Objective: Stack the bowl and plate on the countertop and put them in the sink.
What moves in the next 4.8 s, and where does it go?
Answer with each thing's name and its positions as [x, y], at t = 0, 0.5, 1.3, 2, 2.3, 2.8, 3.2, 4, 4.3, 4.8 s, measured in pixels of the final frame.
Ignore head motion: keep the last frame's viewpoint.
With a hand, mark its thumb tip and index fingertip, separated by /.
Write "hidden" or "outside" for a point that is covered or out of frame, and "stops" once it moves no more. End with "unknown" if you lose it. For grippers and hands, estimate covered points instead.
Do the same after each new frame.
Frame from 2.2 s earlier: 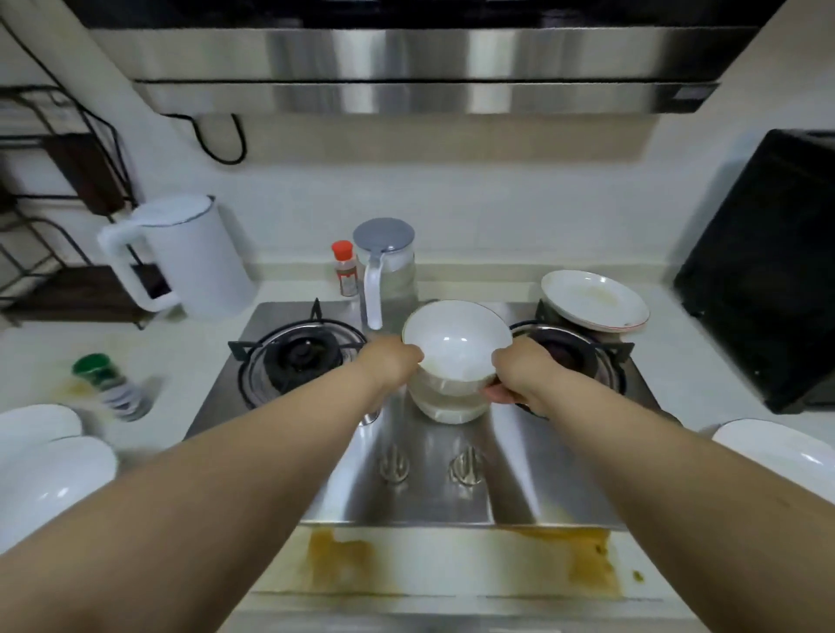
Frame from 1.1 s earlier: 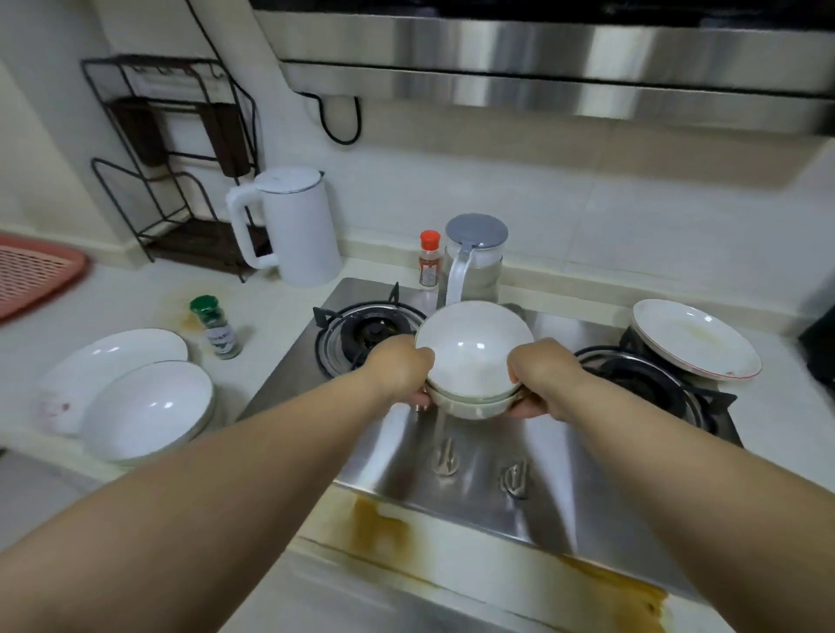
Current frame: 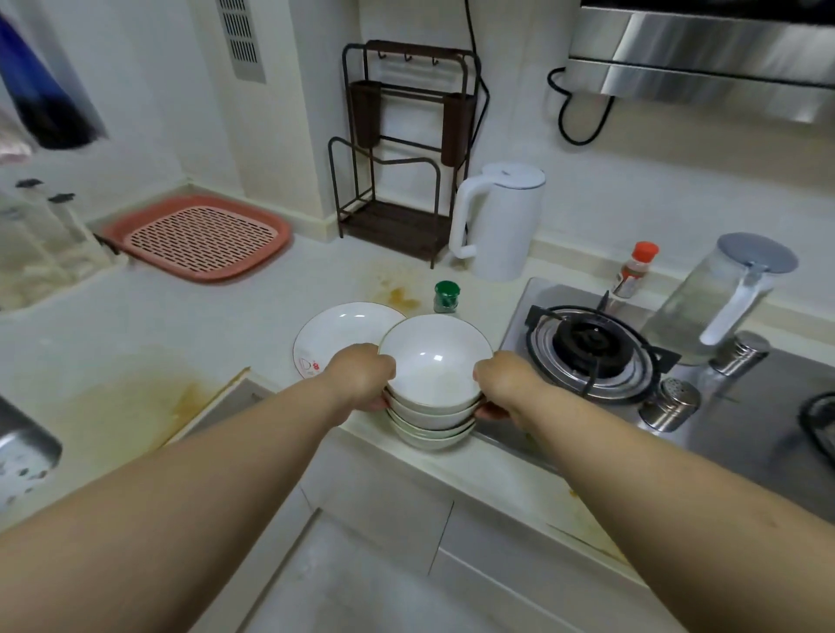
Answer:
white bowl: [436, 362] [436, 367] [274, 351] outside outside outside outside outside outside hidden
white bowl: [433, 418] [436, 422] [280, 427] outside outside hidden hidden hidden hidden hidden
stack of white bowls: [431, 436] [434, 436] [286, 444] outside outside hidden hidden hidden hidden hidden
left hand: [387, 372]/[390, 372] [403, 378]/[394, 386] [218, 409]/[224, 397] outside outside outside outside [60, 387]/[80, 392] [269, 380]/[277, 383] [301, 350]/[294, 344]
right hand: [486, 377]/[476, 380] [465, 380]/[465, 392] [318, 376]/[312, 368] outside outside outside outside [163, 386]/[150, 391] [376, 415]/[372, 413] [423, 387]/[420, 392]

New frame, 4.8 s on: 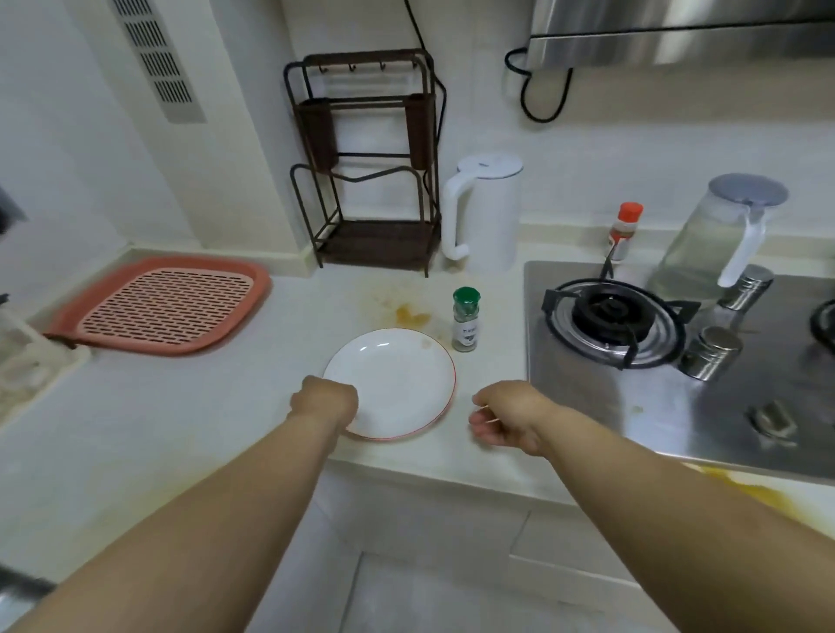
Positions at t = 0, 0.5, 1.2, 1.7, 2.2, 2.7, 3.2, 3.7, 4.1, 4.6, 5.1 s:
red-rimmed white plate: [390, 382] [395, 390] [738, 416] outside outside outside outside outside outside outside outside
left hand: [337, 400]/[324, 395] [322, 391]/[329, 390] [651, 405]/[680, 407] outside outside outside outside outside outside outside outside
right hand: [479, 403]/[478, 408] [452, 396]/[445, 387] outside outside outside outside outside outside outside outside outside

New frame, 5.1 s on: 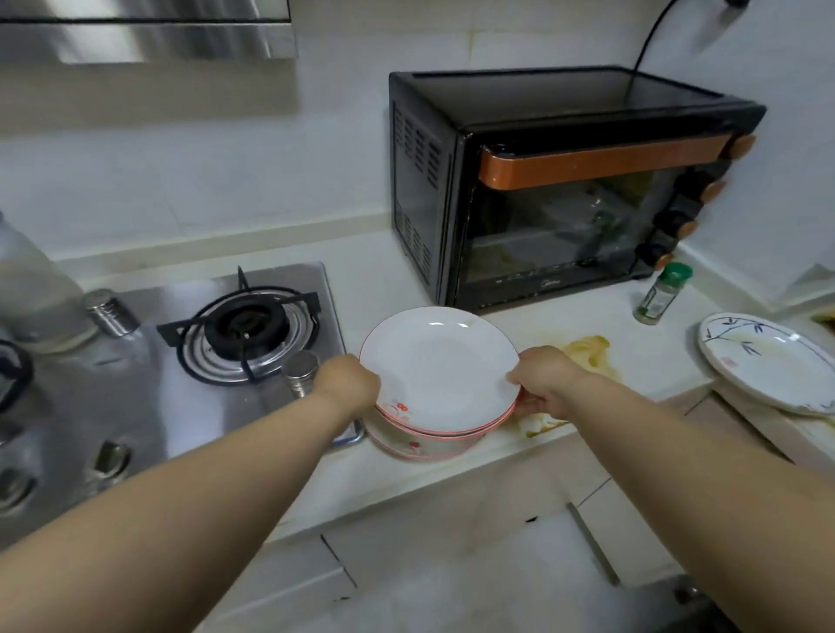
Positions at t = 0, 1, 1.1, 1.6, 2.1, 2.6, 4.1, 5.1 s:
red-rimmed white plate: [440, 369] [432, 390] [432, 390] [432, 390] [432, 390] [432, 390] [432, 390] [438, 454]
red-rimmed white plate: [440, 436] [431, 458] [431, 458] [431, 458] [431, 458] [431, 458] [431, 458] [439, 459]
red-rimmed white plate: [424, 448] [424, 448] [424, 448] [424, 448] [424, 448] [424, 448] [424, 448] [439, 461]
bamboo-pattern plate: [770, 363] [770, 363] [770, 363] [770, 363] [764, 367] [767, 363] [431, 382] [431, 386]
left hand: [365, 376]/[366, 380] [390, 370]/[364, 350] [428, 350]/[412, 340] [717, 351]/[703, 348] [706, 338]/[684, 343] [703, 338]/[699, 340] [356, 404]/[352, 407] [369, 414]/[377, 408]
right hand: [509, 380]/[503, 373] [505, 383]/[513, 389] [535, 369]/[544, 373] outside outside outside [507, 380]/[501, 379] [502, 391]/[486, 387]

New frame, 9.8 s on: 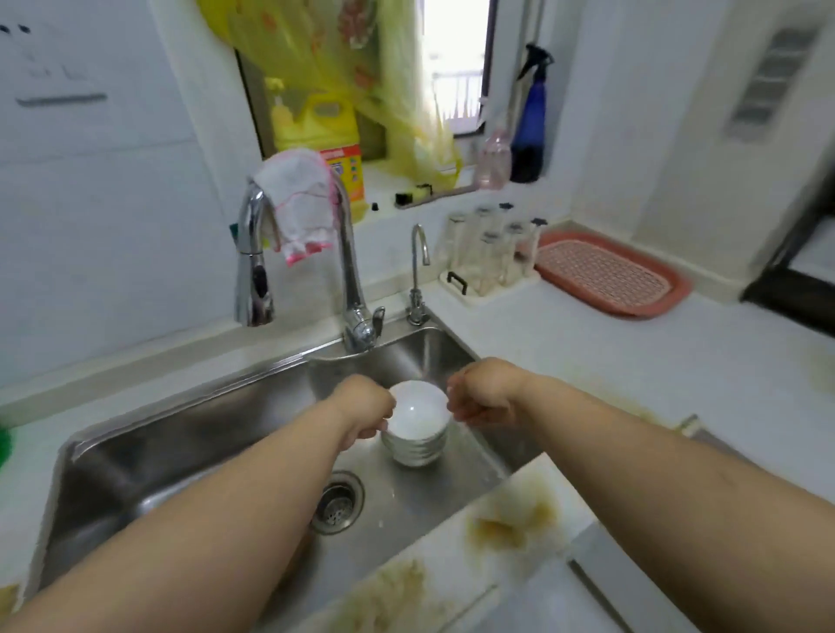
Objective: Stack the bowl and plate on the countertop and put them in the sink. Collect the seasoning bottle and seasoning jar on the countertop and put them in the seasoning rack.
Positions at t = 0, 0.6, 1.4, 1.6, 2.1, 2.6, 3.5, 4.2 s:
left hand: [386, 410]/[393, 408] outside outside outside outside outside outside outside
right hand: [453, 393]/[446, 398] outside outside outside outside outside outside outside

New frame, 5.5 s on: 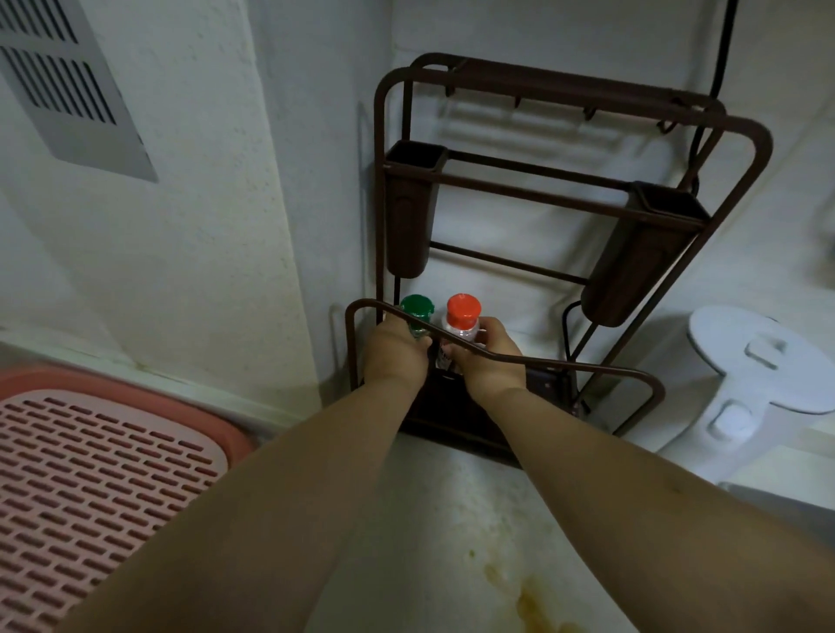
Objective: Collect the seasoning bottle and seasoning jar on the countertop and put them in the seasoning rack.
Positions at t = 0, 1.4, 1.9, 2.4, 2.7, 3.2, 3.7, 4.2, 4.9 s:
red-capped seasoning bottle: [459, 329] outside hidden hidden hidden hidden hidden hidden hidden
left hand: [421, 333]/[410, 321] outside unknown

